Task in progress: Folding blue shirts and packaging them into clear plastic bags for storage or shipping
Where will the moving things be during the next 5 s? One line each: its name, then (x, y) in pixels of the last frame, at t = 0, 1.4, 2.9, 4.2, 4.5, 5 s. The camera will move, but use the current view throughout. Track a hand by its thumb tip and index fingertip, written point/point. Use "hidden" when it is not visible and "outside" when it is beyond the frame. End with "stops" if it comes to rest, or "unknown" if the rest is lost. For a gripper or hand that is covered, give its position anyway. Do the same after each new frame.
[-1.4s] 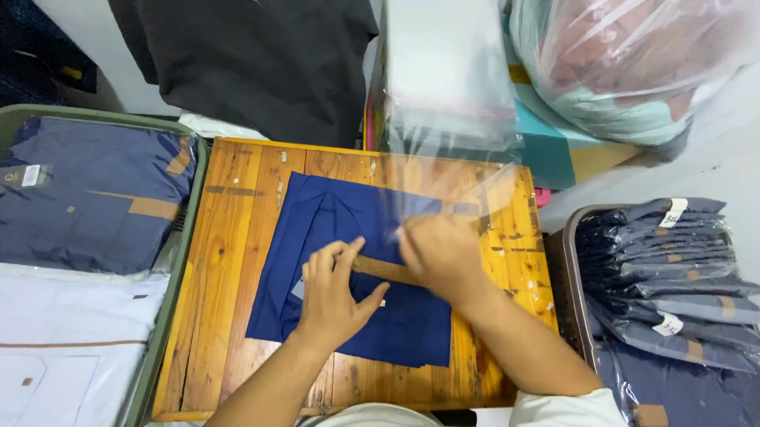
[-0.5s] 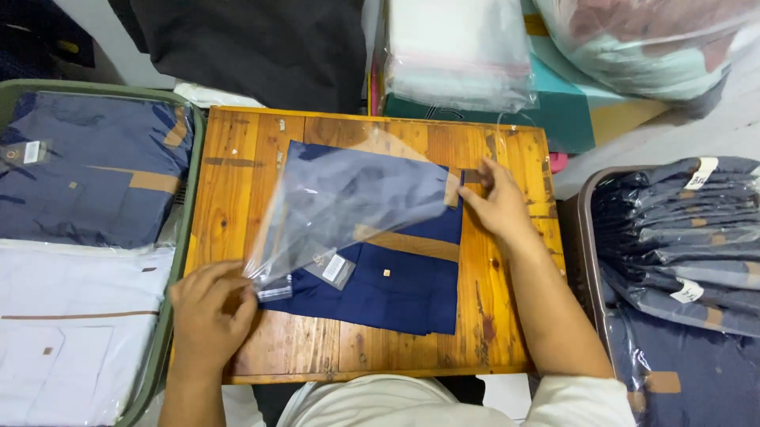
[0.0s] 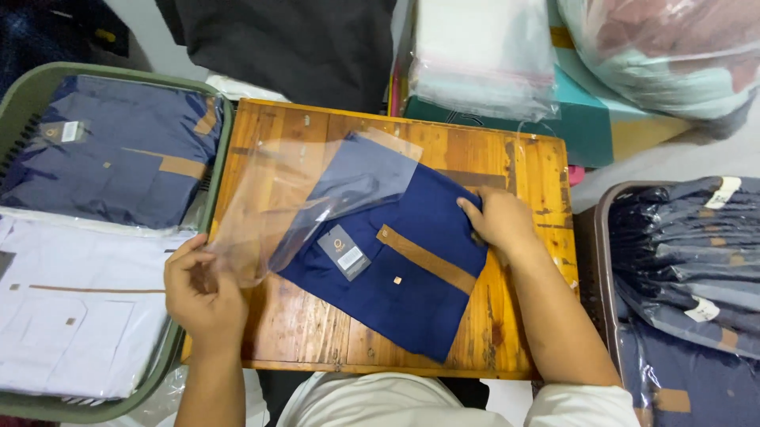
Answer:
folded blue shirt with brown trim: (382, 244) (393, 289) (393, 289) (393, 286) (399, 286) (390, 289)
clear plastic bag: (306, 202) (431, 183) (424, 156) (436, 156) (451, 153) (448, 153)
left hand: (220, 260)/(212, 263) (362, 214)/(370, 224) (337, 186)/(346, 181) (343, 179)/(352, 181) (370, 184)/(383, 187) (355, 184)/(369, 188)
right hand: (459, 202)/(474, 201) (470, 221)/(520, 165) (463, 191)/(465, 180) (452, 207)/(469, 201) (435, 214)/(456, 181) (383, 218)/(411, 222)

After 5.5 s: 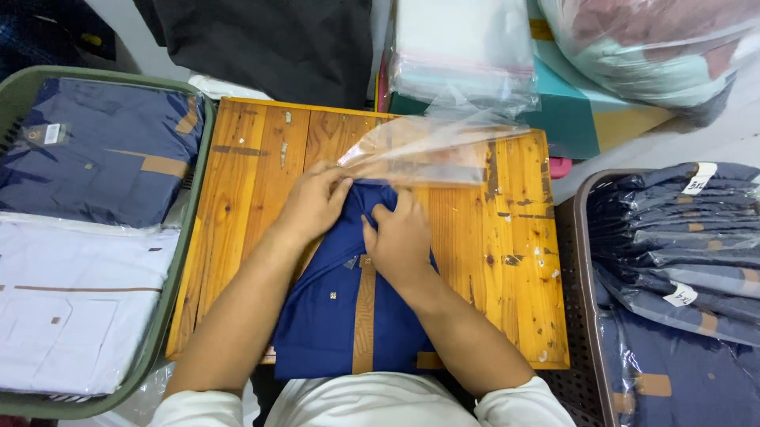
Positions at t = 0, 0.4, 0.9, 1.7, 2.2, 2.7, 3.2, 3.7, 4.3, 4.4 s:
folded blue shirt with brown trim: (361, 285) (362, 287) (358, 284) (367, 275) (366, 268) (367, 268) (381, 287) stops
clear plastic bag: (425, 148) (415, 149) (423, 156) (409, 152) (392, 149) (394, 144) (403, 158) (391, 161) (401, 119) (395, 136)
left hand: (349, 180)/(354, 176) (333, 179)/(324, 182) (349, 195)/(346, 189) (349, 205)/(350, 205) (343, 191)/(327, 164) (354, 206)/(344, 177) (370, 128)/(383, 137) (353, 132)/(361, 101) (331, 112)/(309, 76) (328, 130)/(303, 116)
right hand: (363, 215)/(377, 221) (376, 235)/(384, 241) (373, 221)/(387, 230) (387, 202)/(401, 211) (392, 204)/(403, 211) (385, 204)/(401, 212) (393, 240)/(405, 243) (405, 236)/(416, 243) (401, 231)/(411, 233) (401, 227)/(412, 232)

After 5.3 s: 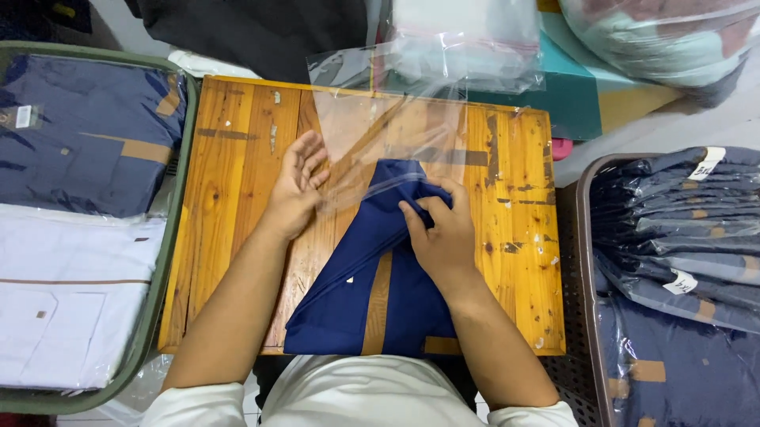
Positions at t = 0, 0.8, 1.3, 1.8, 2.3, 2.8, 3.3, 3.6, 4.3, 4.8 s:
folded blue shirt with brown trim: (379, 263) (377, 262) (373, 260) (376, 252) (382, 249) (379, 254) (382, 252) (381, 252) (384, 249) (377, 252)
clear plastic bag: (387, 125) (383, 109) (388, 110) (398, 144) (393, 151) (394, 145) (389, 139) (385, 130) (391, 153) (386, 158)
left hand: (322, 201)/(308, 134) (345, 184)/(303, 154) (360, 182)/(352, 174) (338, 231)/(364, 196) (373, 225)/(333, 163) (368, 179)/(386, 149) (377, 208)/(384, 162) (378, 185)/(395, 165) (393, 216)/(407, 216) (339, 193)/(312, 179)
right hand: (405, 199)/(418, 208) (403, 198)/(416, 206) (401, 196)/(416, 204) (403, 183)/(415, 187) (431, 199)/(455, 172) (378, 244)/(379, 207) (396, 221)/(423, 187) (422, 224)/(429, 196) (447, 219)/(437, 227) (442, 225)/(468, 206)

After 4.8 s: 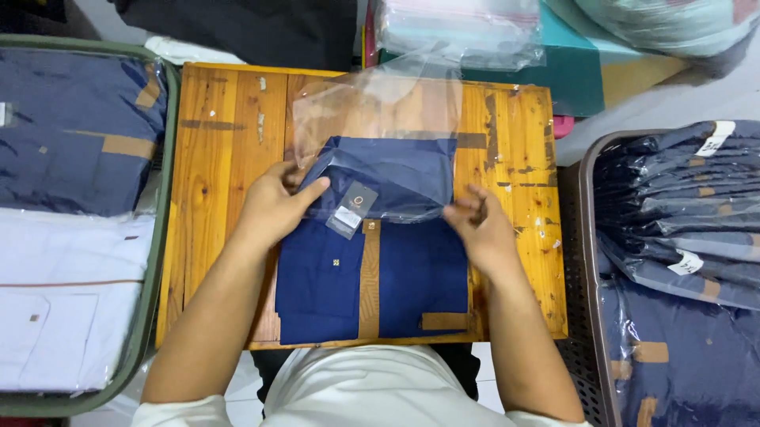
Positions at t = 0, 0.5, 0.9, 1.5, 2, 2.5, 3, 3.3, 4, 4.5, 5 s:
left hand: (333, 182)/(304, 168) (327, 177)/(301, 156) (326, 161)/(321, 156) (316, 155)/(316, 158) (320, 158)/(291, 152) (302, 164)/(298, 160) (300, 157)/(306, 169) (313, 174)/(302, 163) (323, 215)/(308, 180) (322, 184)/(321, 184) (310, 162)/(314, 166)
right hand: (441, 210)/(467, 190) (438, 189)/(440, 175) (453, 177)/(448, 184) (443, 172)/(441, 161) (450, 176)/(442, 182) (435, 180)/(440, 186) (426, 178)/(429, 180) (438, 173)/(433, 173) (442, 202)/(438, 183) (453, 173)/(441, 169) (446, 170)/(436, 173)

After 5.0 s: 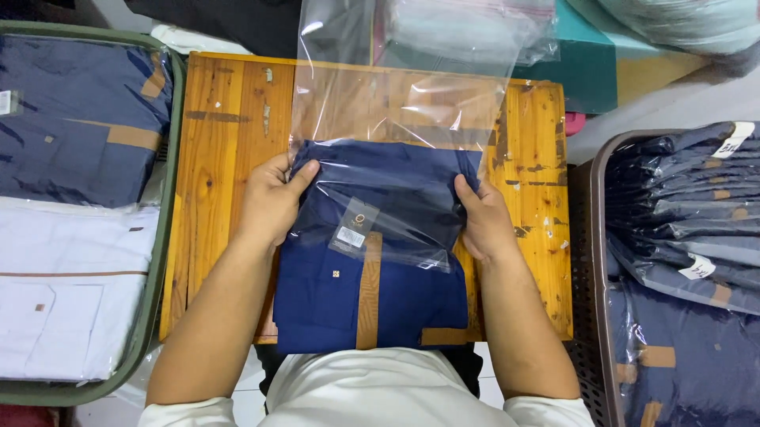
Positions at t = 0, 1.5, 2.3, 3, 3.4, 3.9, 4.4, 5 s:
folded blue shirt with brown trim: (376, 246) (375, 238) (373, 250) (366, 208) (366, 212) (365, 191) (370, 189) (369, 183)
clear plastic bag: (392, 133) (386, 149) (376, 204) (363, 157) (363, 161) (364, 145) stops
left hand: (316, 159)/(320, 163) (312, 204)/(304, 177) (304, 283)/(296, 237) (313, 293)/(266, 222) (303, 289)/(265, 213) (311, 247)/(290, 213) (319, 283)/(304, 251) (357, 280)/(339, 238)
right hand: (454, 170)/(443, 172) (440, 198)/(452, 172) (453, 252)/(462, 219) (452, 240)/(464, 206) (440, 255)/(467, 205) (435, 224)/(455, 209) (404, 292)/(433, 247) (366, 287)/(363, 250)

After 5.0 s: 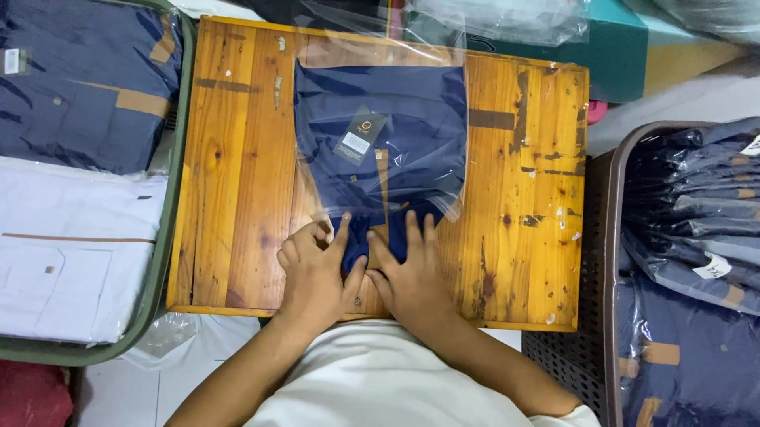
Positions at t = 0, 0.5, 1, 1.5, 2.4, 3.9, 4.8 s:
folded blue shirt with brown trim: (380, 164) (381, 165) (386, 164) (385, 137) (381, 156) (368, 111) (365, 135)
clear plastic bag: (380, 121) (380, 121) (385, 121) (386, 110) (382, 127) (370, 118) (368, 140)
left hand: (363, 261)/(347, 218) (339, 260)/(337, 248) (383, 199)/(390, 192) (366, 196)/(340, 145) (315, 135)/(356, 137) (302, 147)/(351, 143) (320, 189)/(295, 174)
right hand: (371, 269)/(371, 231) (365, 273)/(363, 236) (370, 266)/(364, 241) (372, 240)/(364, 207) (387, 257)/(370, 235) (372, 210)/(362, 172) (382, 246)/(402, 252)

